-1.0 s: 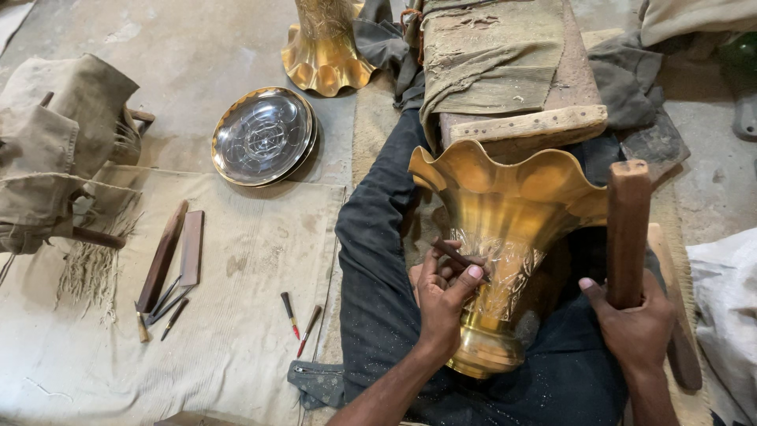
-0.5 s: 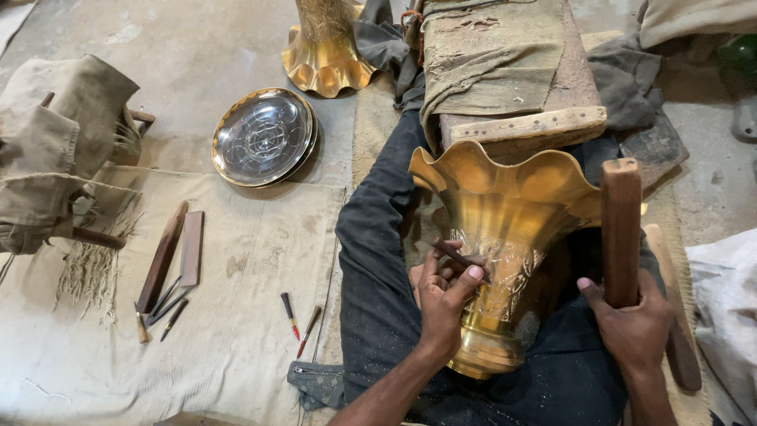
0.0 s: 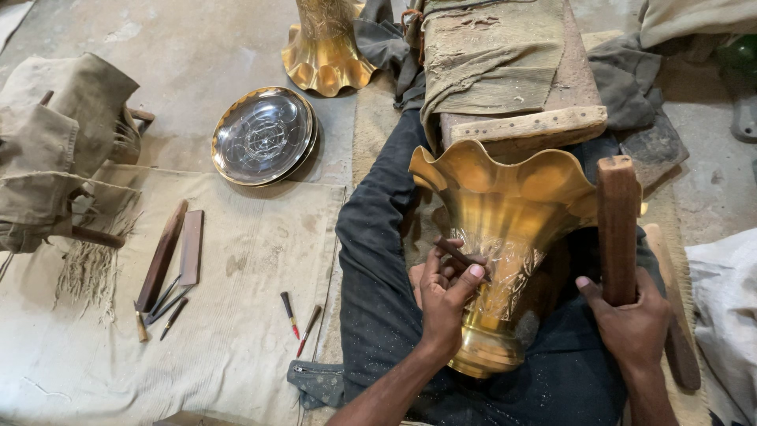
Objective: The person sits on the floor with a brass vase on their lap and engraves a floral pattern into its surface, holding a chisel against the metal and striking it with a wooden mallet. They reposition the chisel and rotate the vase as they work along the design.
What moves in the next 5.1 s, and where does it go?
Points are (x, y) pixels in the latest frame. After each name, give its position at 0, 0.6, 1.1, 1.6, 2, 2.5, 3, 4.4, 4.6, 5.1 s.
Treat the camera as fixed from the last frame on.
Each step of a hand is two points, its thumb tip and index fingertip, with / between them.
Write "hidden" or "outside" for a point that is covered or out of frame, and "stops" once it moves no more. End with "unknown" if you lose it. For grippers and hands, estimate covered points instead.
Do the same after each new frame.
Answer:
dark wooden mallet stick: (617, 233) (623, 242) (539, 270) (510, 239) (512, 238) (529, 257) (524, 255) (566, 274) (574, 278) (546, 277)
small metal engraving chisel: (459, 256) (442, 259) (470, 282) (478, 276) (480, 275) (471, 282) (467, 288) (467, 299) (469, 296) (469, 293)
left hand: (478, 269)/(461, 244) (464, 275)/(446, 254) (492, 296)/(484, 270) (496, 288)/(492, 278) (499, 287)/(496, 268) (488, 295)/(477, 277) (490, 294)/(480, 282) (493, 297)/(484, 282) stops
right hand: (581, 283)/(608, 282) (595, 296)/(632, 290) (613, 289)/(607, 256) (562, 273)/(560, 249) (592, 273)/(585, 249) (598, 283)/(594, 244) (565, 262)/(566, 241) (587, 278)/(589, 255) (590, 282)/(594, 265) (583, 287)/(582, 256)

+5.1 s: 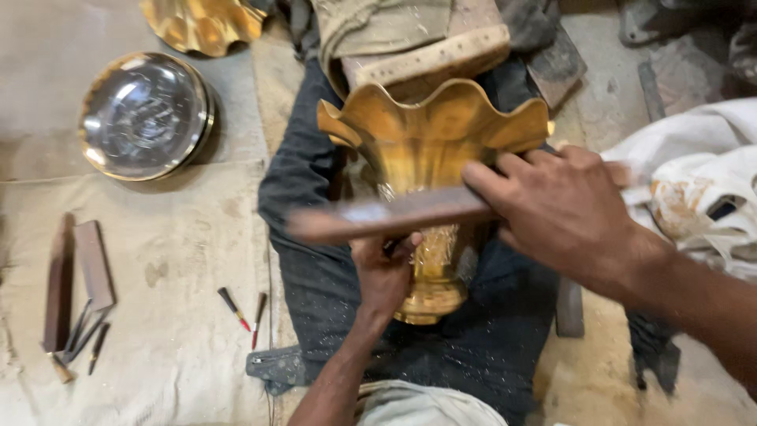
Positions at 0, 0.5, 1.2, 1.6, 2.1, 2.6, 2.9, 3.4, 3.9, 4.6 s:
dark wooden mallet stick: (461, 202) (482, 194) (469, 204) (488, 203) (461, 217) (474, 218) (466, 227) (452, 224) (479, 226) (537, 149)
small metal engraving chisel: (395, 235) (395, 231) (401, 238) (404, 241) hidden hidden hidden hidden hidden (351, 231)
left hand: (421, 235)/(409, 218) (420, 229)/(405, 210) (409, 232)/(395, 220) (424, 247)/(413, 222) (421, 249)/(426, 235) (417, 248)/(425, 232) (421, 253)/(418, 239) (417, 255)/(422, 239) (420, 256)/(425, 247) (366, 238)/(345, 209)
right hand: (495, 205)/(490, 174) (503, 207)/(487, 172) (515, 227)/(506, 178) (526, 212)/(508, 170) (499, 221)/(489, 194) (510, 226)/(502, 192) (517, 232)/(513, 207) (502, 226)/(501, 206) (514, 226)/(510, 207) (530, 220)/(547, 196)

